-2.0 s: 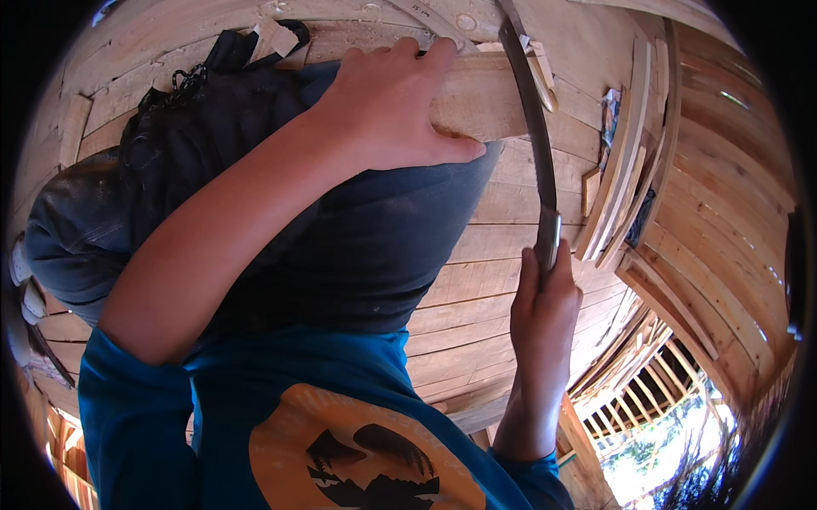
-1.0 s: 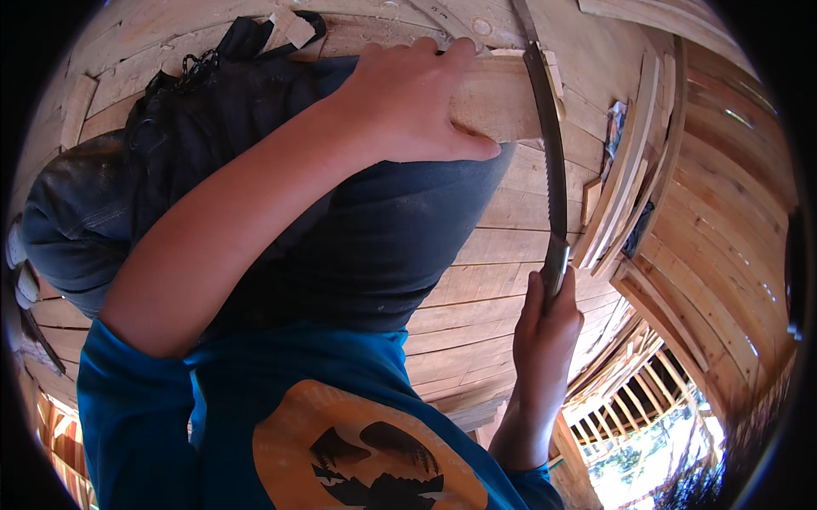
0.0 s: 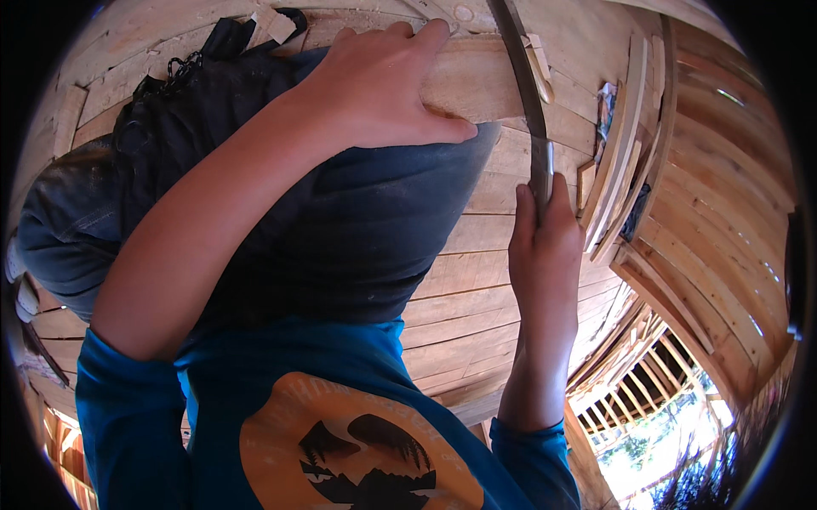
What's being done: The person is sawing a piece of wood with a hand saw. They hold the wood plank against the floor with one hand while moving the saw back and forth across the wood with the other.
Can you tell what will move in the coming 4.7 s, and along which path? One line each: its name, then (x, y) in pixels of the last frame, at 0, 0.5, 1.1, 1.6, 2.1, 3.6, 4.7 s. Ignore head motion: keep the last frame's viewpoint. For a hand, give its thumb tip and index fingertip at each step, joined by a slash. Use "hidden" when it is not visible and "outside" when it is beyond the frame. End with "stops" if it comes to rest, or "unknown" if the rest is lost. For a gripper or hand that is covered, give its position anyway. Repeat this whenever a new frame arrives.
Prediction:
curved hand saw with wooden handle: (541, 158) (544, 158) (542, 158) (538, 144) (528, 238) (491, 213) (472, 136)
short wooden block: (449, 80) (448, 71) (448, 77) (445, 70) (441, 76) (444, 70) outside
left hand: (460, 128)/(435, 43) (456, 119)/(428, 31) (458, 127)/(433, 40) (448, 119)/(422, 41) (436, 117)/(428, 38) (433, 113)/(405, 40) outside/(371, 9)
right hand: (525, 187)/(532, 190) (528, 189)/(532, 194) (527, 182)/(534, 188) (553, 183)/(525, 239) (535, 277)/(503, 313) (498, 239)/(470, 263) (450, 159)/(441, 191)

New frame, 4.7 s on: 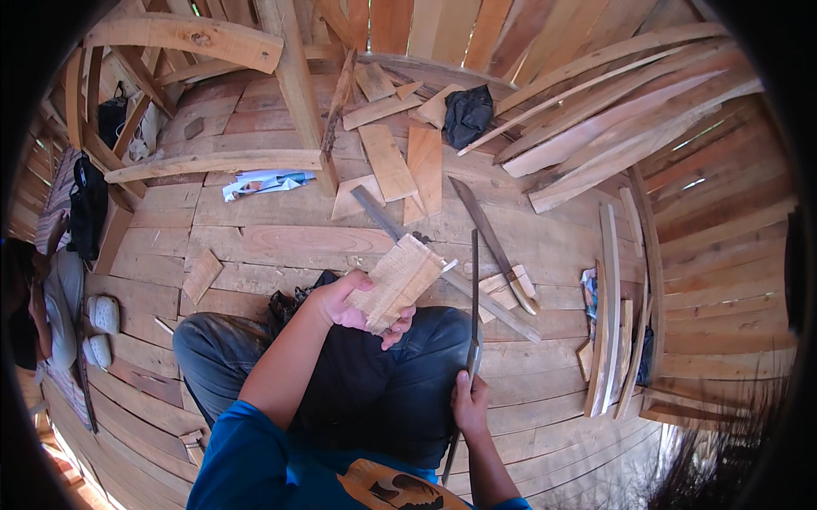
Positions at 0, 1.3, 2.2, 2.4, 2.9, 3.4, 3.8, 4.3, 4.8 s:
curved hand saw with wooden handle: (474, 356) (486, 346) (487, 345) (485, 349) (484, 351) (485, 349) (507, 275) (546, 289) (553, 294)
short wooden block: (396, 283) (332, 267) (334, 277) (334, 279) (331, 276) (336, 276) (359, 313) (353, 336) (326, 345)
left hand: (373, 286)/(409, 311) (323, 308)/(321, 221) (323, 318)/(324, 233) (323, 320)/(324, 234) (320, 318)/(320, 230) (324, 318)/(324, 231) (339, 344)/(351, 265) (330, 369)/(350, 284) (307, 380)/(325, 284)
right hand: (460, 371)/(458, 391) (468, 363)/(468, 384) (469, 363)/(469, 382) (469, 363)/(469, 381) (469, 363)/(469, 382) (469, 363)/(468, 381) (432, 329)/(462, 352) (404, 349)/(465, 364) (381, 372)/(452, 369)

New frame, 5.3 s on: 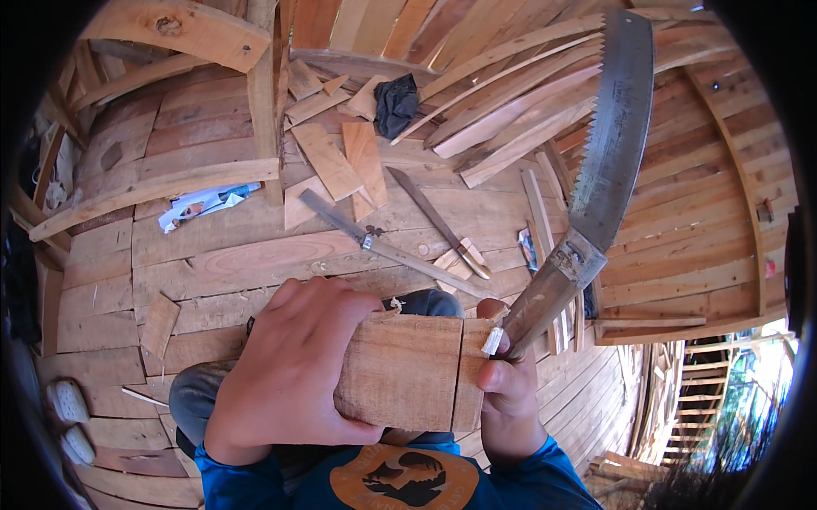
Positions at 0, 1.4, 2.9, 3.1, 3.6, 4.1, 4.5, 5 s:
curved hand saw with wooden handle: (574, 260) (551, 315) (590, 301) (603, 301) (496, 368) (480, 364) (480, 357) (482, 356)
short wooden block: (393, 370) (403, 366) (415, 359) (430, 324) stops
left hand: (372, 414)/(376, 312) (375, 427)/(398, 363) (404, 409)/(394, 341) (432, 356)/(407, 307) (439, 344)/(416, 298) stops
right hand: (475, 379)/(499, 344) (492, 359)/(505, 368) (525, 346)/(521, 365) (585, 317)/(560, 347) (503, 375)/(494, 400) (486, 373)/(486, 395) (489, 368)/(489, 395) (492, 368)/(492, 395)

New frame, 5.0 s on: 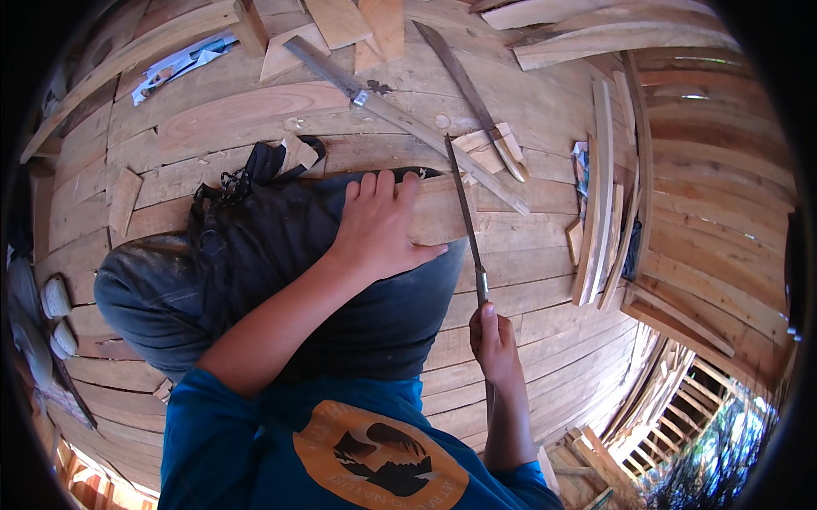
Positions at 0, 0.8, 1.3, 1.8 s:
curved hand saw with wooden handle: (481, 282) (491, 299) (506, 291) (489, 258)
left hand: (432, 247)/(407, 177) (437, 241)/(403, 180) (434, 235)/(402, 174) (448, 230)/(409, 174)
right hand: (489, 302)/(478, 338) (499, 316)/(484, 352) (512, 305)/(505, 344) (497, 281)/(488, 322)

